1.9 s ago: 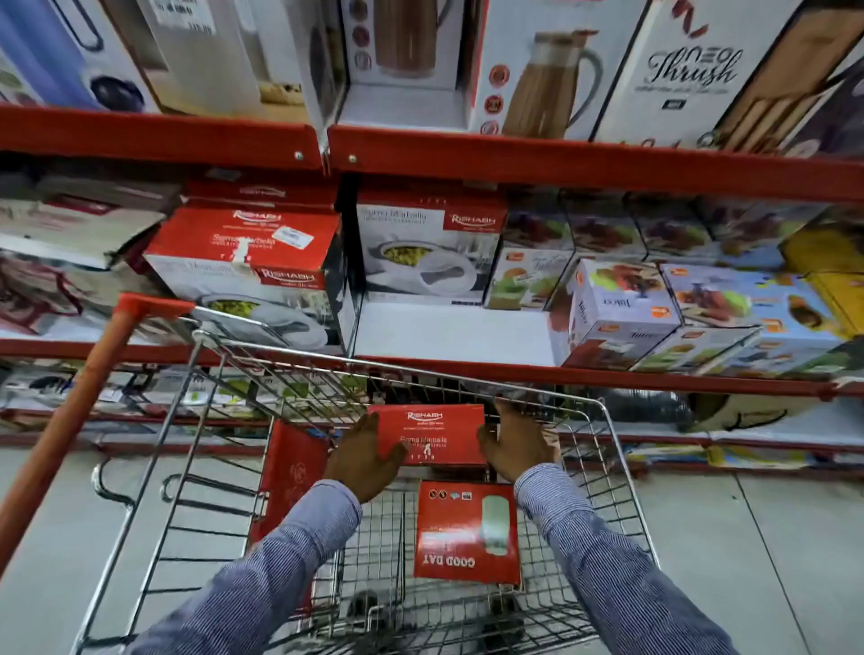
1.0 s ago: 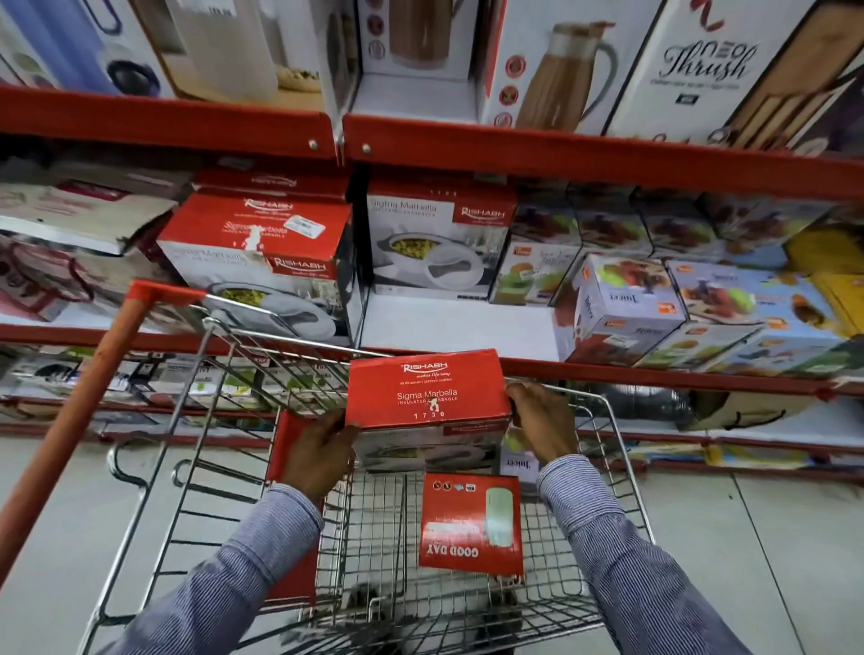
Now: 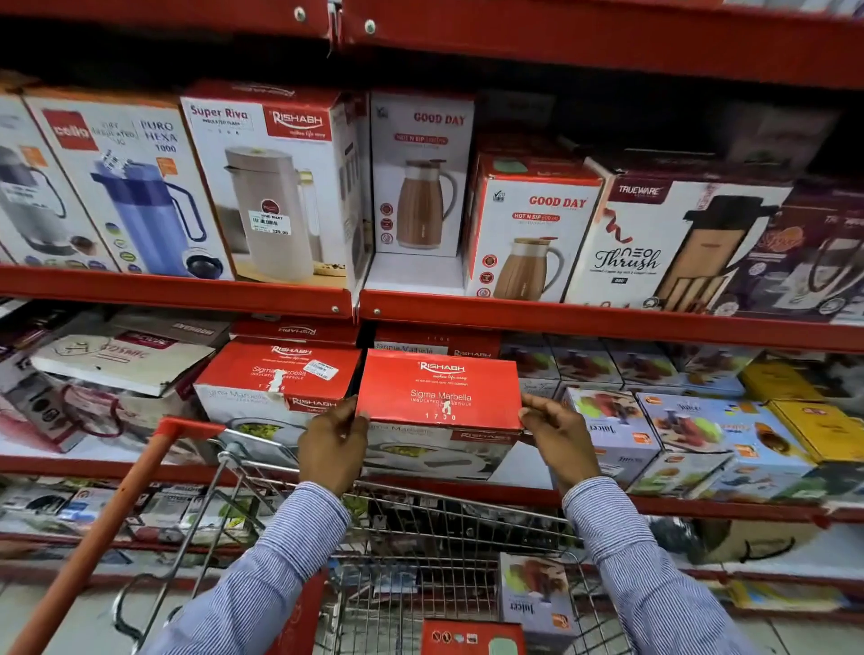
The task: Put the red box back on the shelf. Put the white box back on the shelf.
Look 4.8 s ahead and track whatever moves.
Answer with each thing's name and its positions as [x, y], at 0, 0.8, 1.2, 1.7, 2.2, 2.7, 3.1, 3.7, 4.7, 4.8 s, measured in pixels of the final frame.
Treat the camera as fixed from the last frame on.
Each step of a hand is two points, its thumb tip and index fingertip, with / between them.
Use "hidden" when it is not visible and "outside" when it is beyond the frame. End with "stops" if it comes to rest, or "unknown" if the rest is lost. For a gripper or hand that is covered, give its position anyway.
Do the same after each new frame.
small white juicer box: [537, 600] [537, 600] [537, 600] [552, 594] [542, 592] [563, 545] [572, 474] [554, 440] [545, 426] [545, 426]
left hand: [363, 414]/[361, 396] [399, 419]/[354, 396] [463, 480]/[422, 424] [529, 596]/[512, 551] [523, 586]/[514, 593] [543, 538]/[546, 541] [542, 484]/[524, 450] [522, 470]/[512, 422] [509, 447]/[516, 423] [512, 448]/[520, 423]
right hand: [520, 414]/[515, 396] [502, 398]/[502, 381] [529, 479]/[537, 439] [584, 591]/[581, 558] [569, 592]/[558, 599] [599, 542]/[594, 535] [610, 475]/[613, 455] [588, 452]/[584, 425] [566, 435]/[567, 411] [562, 435]/[561, 416]

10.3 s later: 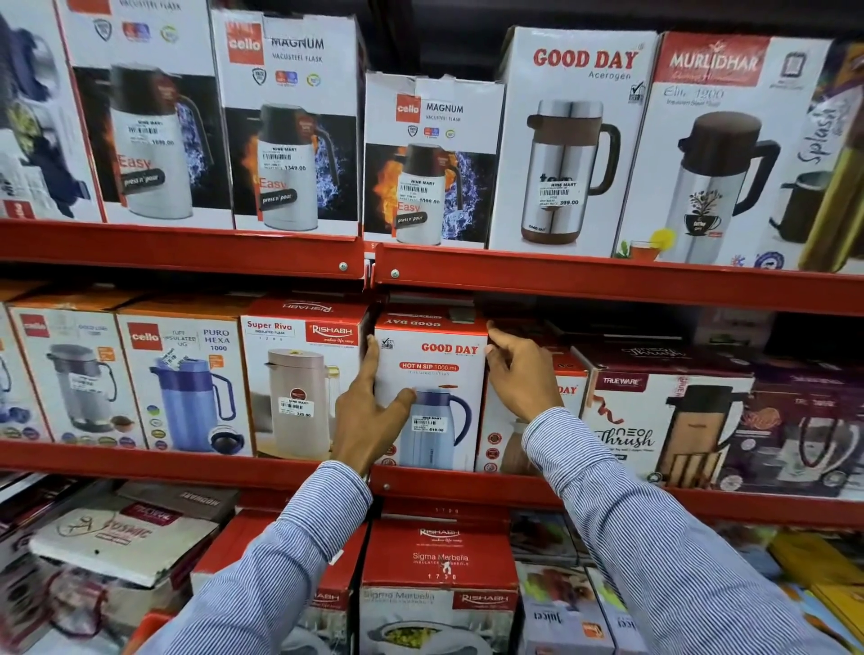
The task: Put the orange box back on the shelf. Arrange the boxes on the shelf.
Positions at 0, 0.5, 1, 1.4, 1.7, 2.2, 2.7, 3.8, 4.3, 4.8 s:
red and white Rishabh casserole box: [439, 589] [439, 589] [438, 601] [437, 603] [439, 601] [438, 602] [439, 605] stops
small white juicer box: [562, 609] [562, 609] [562, 609] [562, 609] [562, 609] [562, 609] [562, 609] [562, 609] [562, 609] [564, 627]
left hand: [412, 388]/[370, 334] [406, 406]/[374, 357] [382, 594]/[369, 583] [383, 598]/[372, 593] [375, 594]/[369, 570] [370, 581]/[369, 587] [365, 589]/[367, 593] [373, 593]/[376, 606] [446, 621]/[437, 603] outside
right hand: [494, 348]/[492, 325] [498, 374]/[503, 341] [514, 581]/[524, 556] [511, 603]/[499, 589] [521, 604]/[509, 587] [521, 605]/[510, 587] [523, 602]/[520, 594] [536, 609]/[530, 599] [570, 625]/[558, 597] outside/[565, 567]

